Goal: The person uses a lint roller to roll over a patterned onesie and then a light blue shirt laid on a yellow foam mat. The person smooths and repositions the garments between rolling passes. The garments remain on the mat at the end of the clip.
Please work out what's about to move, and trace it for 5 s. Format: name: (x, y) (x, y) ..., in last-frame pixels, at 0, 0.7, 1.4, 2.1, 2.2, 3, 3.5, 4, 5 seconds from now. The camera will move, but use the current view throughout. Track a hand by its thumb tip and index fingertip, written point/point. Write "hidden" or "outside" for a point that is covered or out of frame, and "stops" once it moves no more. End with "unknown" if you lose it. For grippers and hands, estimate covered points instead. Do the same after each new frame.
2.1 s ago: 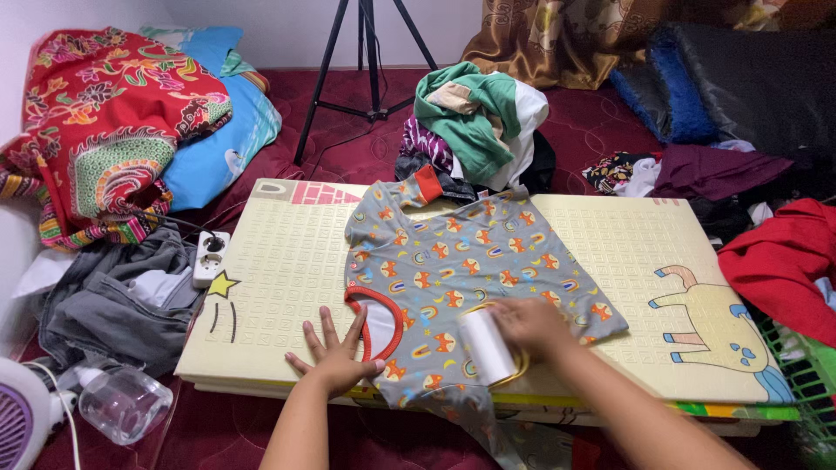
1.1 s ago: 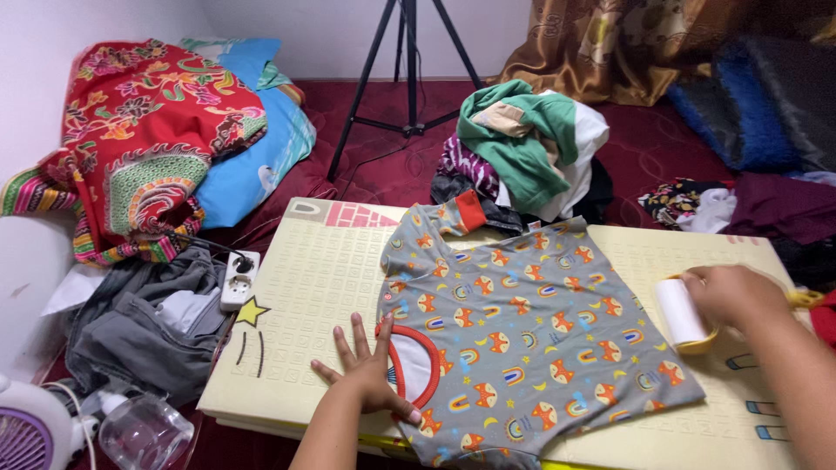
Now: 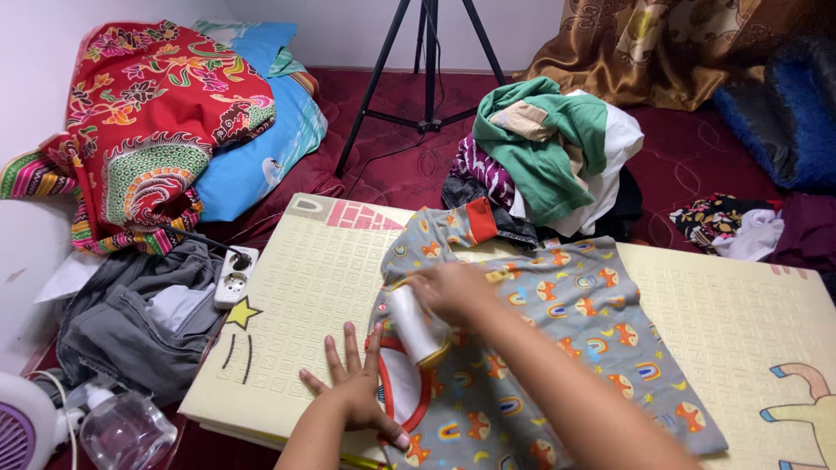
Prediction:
gray fox-print child's shirt: (536, 350) (514, 353) (520, 356) (510, 340) (519, 347) (526, 320) (520, 310) (532, 426) (524, 395)
lint roller with yellow handle: (428, 321) (520, 330) (804, 399) outside stops
left hand: (404, 452)/(368, 327) (408, 445)/(372, 325) (409, 447)/(381, 346) (448, 445)/(443, 450) (440, 452)/(441, 461) (422, 329)/(386, 304) (493, 413)/(437, 352) (440, 436)/(424, 382) (404, 306)/(395, 297)
right hand: (418, 286)/(420, 280) (522, 295)/(517, 285) (830, 371)/(835, 364) (661, 400)/(648, 368) (677, 389)/(664, 374) (691, 350)/(693, 307) (643, 357)/(646, 346) (655, 388)/(656, 367) (623, 321)/(638, 310)

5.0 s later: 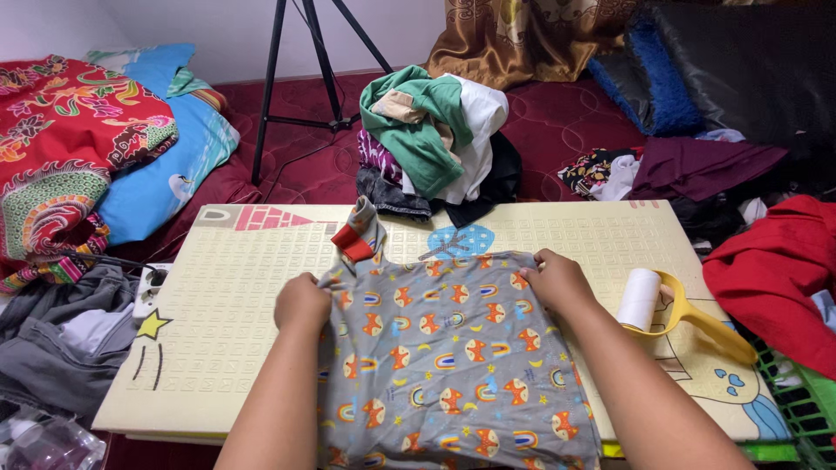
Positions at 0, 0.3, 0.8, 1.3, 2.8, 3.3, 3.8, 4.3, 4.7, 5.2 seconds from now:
gray fox-print child's shirt: (447, 355) (441, 336) (443, 340) (441, 350) (457, 346) (443, 345) (435, 346) (436, 346) (430, 358) (436, 377)
lint roller with yellow handle: (666, 305) (666, 305) (664, 313) (359, 434) (327, 392) (541, 298) (473, 305) (585, 285) (555, 318) (512, 285)
left hand: (323, 292)/(315, 285) (315, 269)/(298, 258) (326, 392)/(296, 327) (318, 415)/(298, 344) (314, 375)/(309, 340) (308, 373)/(303, 335) (309, 371)/(306, 334) (318, 385)/(300, 358) (315, 404)/(288, 377) (344, 386)/(317, 340)
right hand: (521, 272)/(536, 261) (532, 243)/(542, 238) (685, 271)/(710, 273) (374, 386)/(391, 395) (341, 345)/(365, 362) (558, 261)/(585, 280) (487, 276)/(499, 289) (573, 283)/(595, 303) (568, 348)/(576, 341) (516, 296)/(521, 286)

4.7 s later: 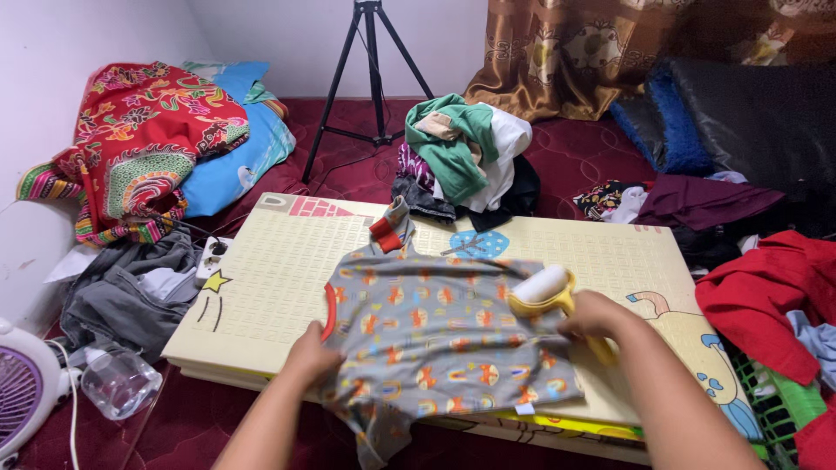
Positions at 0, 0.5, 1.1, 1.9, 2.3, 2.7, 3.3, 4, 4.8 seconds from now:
gray fox-print child's shirt: (444, 333) (448, 347) (449, 342) (447, 339) (447, 336) (449, 341) (460, 346) (434, 201) (454, 263)
lint roller with yellow handle: (551, 295) (517, 257) (407, 288) (388, 269) (518, 246) (441, 279) (659, 300) stops
left hand: (345, 355)/(325, 333) (371, 341)/(352, 303) (376, 369)/(344, 292) (381, 363)/(338, 289) (385, 362)/(346, 288) (384, 360)/(348, 288) (374, 325)/(340, 291) (335, 176)/(345, 162) (411, 293)/(387, 276)
right hand: (564, 333)/(572, 329) (522, 283)/(527, 278) (429, 295)/(444, 297) (421, 273)/(438, 281) (551, 247)/(571, 258) (472, 282)/(482, 287) (574, 277)/(576, 244) (562, 193)/(555, 176) (543, 348)/(534, 341)

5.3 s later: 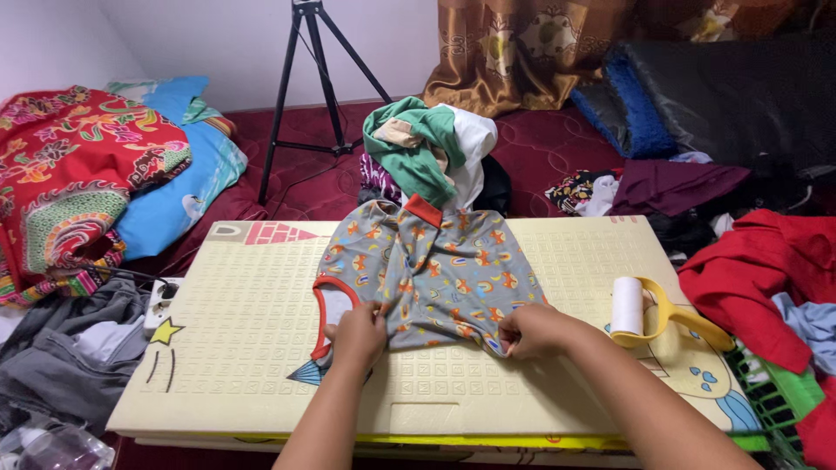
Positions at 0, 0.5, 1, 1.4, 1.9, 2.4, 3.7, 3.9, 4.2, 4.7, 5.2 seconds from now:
gray fox-print child's shirt: (428, 281) (428, 295) (421, 299) (421, 299) (421, 299) (421, 299) (421, 299) (421, 299) (421, 299) (425, 317) (417, 358)
lint roller with yellow handle: (653, 312) (653, 312) (653, 312) (644, 311) (348, 344) (586, 320) (367, 320) (452, 290) (609, 295) (612, 304) (599, 292)
left hand: (385, 318)/(378, 303) (357, 373)/(340, 350) (340, 412)/(342, 417) (300, 372)/(291, 372) (337, 396)/(317, 332) (331, 399)/(330, 344) (336, 357)/(304, 323) (337, 359)/(305, 325) (340, 362)/(306, 325) (334, 369)/(318, 363) (329, 387)/(305, 324)
right hand: (515, 352)/(513, 346) (530, 378)/(512, 358) (545, 322)/(543, 311) (648, 292)/(675, 284) (374, 302)/(395, 315) (596, 297)/(607, 304) (371, 285)/(394, 296) (468, 268)/(463, 265) (629, 270)/(637, 286) (540, 382)/(527, 361) (604, 279)/(629, 262)

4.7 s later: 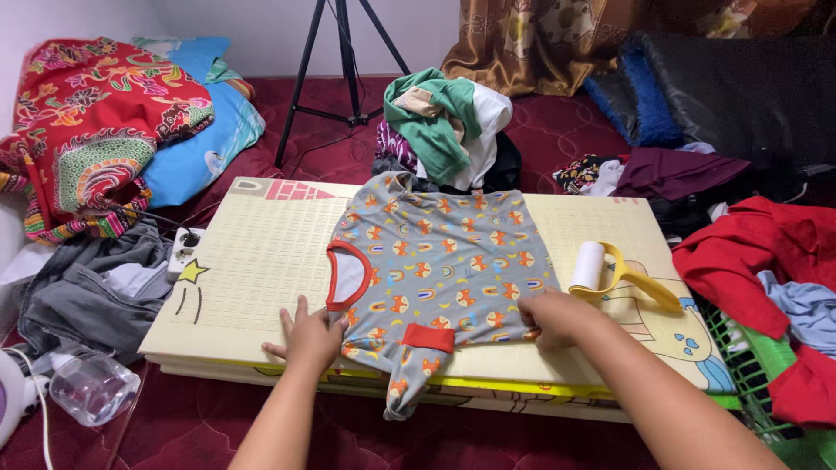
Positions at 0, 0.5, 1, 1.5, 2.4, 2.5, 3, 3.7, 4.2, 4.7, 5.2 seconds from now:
gray fox-print child's shirt: (441, 270) (432, 308) (434, 303) (426, 293) (428, 294) (424, 294) (431, 291) (436, 312) (438, 303) (440, 292) (443, 295)
lint roller with yellow handle: (610, 272) (598, 264) (383, 315) (576, 256) (517, 227) (422, 242) (538, 248) (603, 267) (594, 264) (517, 241) (507, 235)
left hand: (348, 323)/(332, 319) (346, 336)/(324, 279) (337, 294)/(320, 268) (333, 296)/(321, 264) (326, 298)/(320, 266) (326, 298)/(321, 267) (331, 295)/(322, 267) (344, 303)/(321, 284) (454, 298)/(432, 238) (467, 313)/(435, 245) (470, 308)/(435, 241)
right hand: (540, 340)/(529, 322) (603, 252)/(627, 239) (386, 293)/(401, 296) (570, 239)/(586, 245) (522, 203)/(533, 217) (427, 222)/(439, 234) (541, 226)/(555, 242) (527, 262)/(527, 238) (602, 237)/(619, 249) (517, 222)/(530, 238) (512, 212)/(519, 230)

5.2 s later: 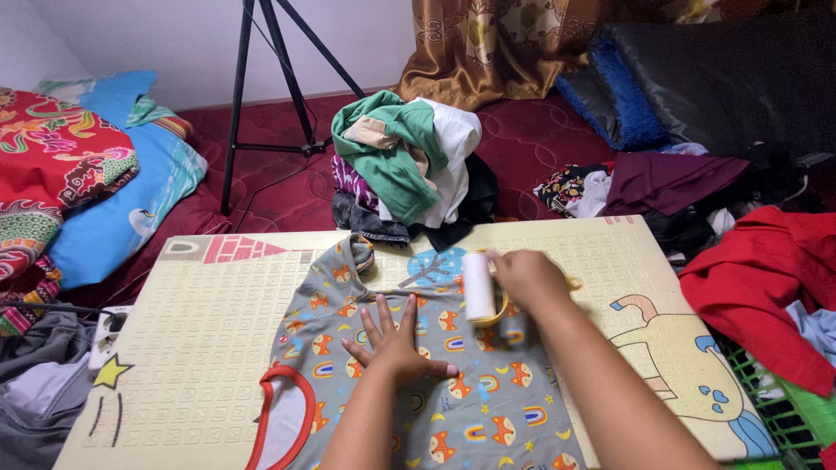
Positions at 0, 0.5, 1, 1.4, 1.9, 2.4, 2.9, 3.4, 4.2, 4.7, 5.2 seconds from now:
gray fox-print child's shirt: (418, 389) (411, 380) (414, 383) (416, 383) (406, 381) (408, 388) (429, 421) outside outside outside outside
lint roller with yellow handle: (491, 286) (588, 277) (515, 287) (528, 274) (558, 278) (597, 286) stops
left hand: (457, 380)/(409, 295) (472, 306)/(467, 286) (458, 314)/(456, 306) (469, 305)/(467, 287) (471, 295)/(472, 287) (465, 299)/(460, 295) (331, 362)/(329, 348) outside/(358, 452) (305, 412)/(329, 392) (357, 452)/(353, 432) outside/(320, 391)
right hand: (495, 253)/(506, 269) (586, 248)/(606, 274) (504, 253)/(525, 276) (525, 244)/(544, 267) (558, 252)/(573, 270) (488, 294)/(472, 284) (471, 320)/(453, 302) (401, 433)/(378, 417) (420, 392)/(386, 371) (405, 424)/(386, 391) (445, 386)/(405, 364)

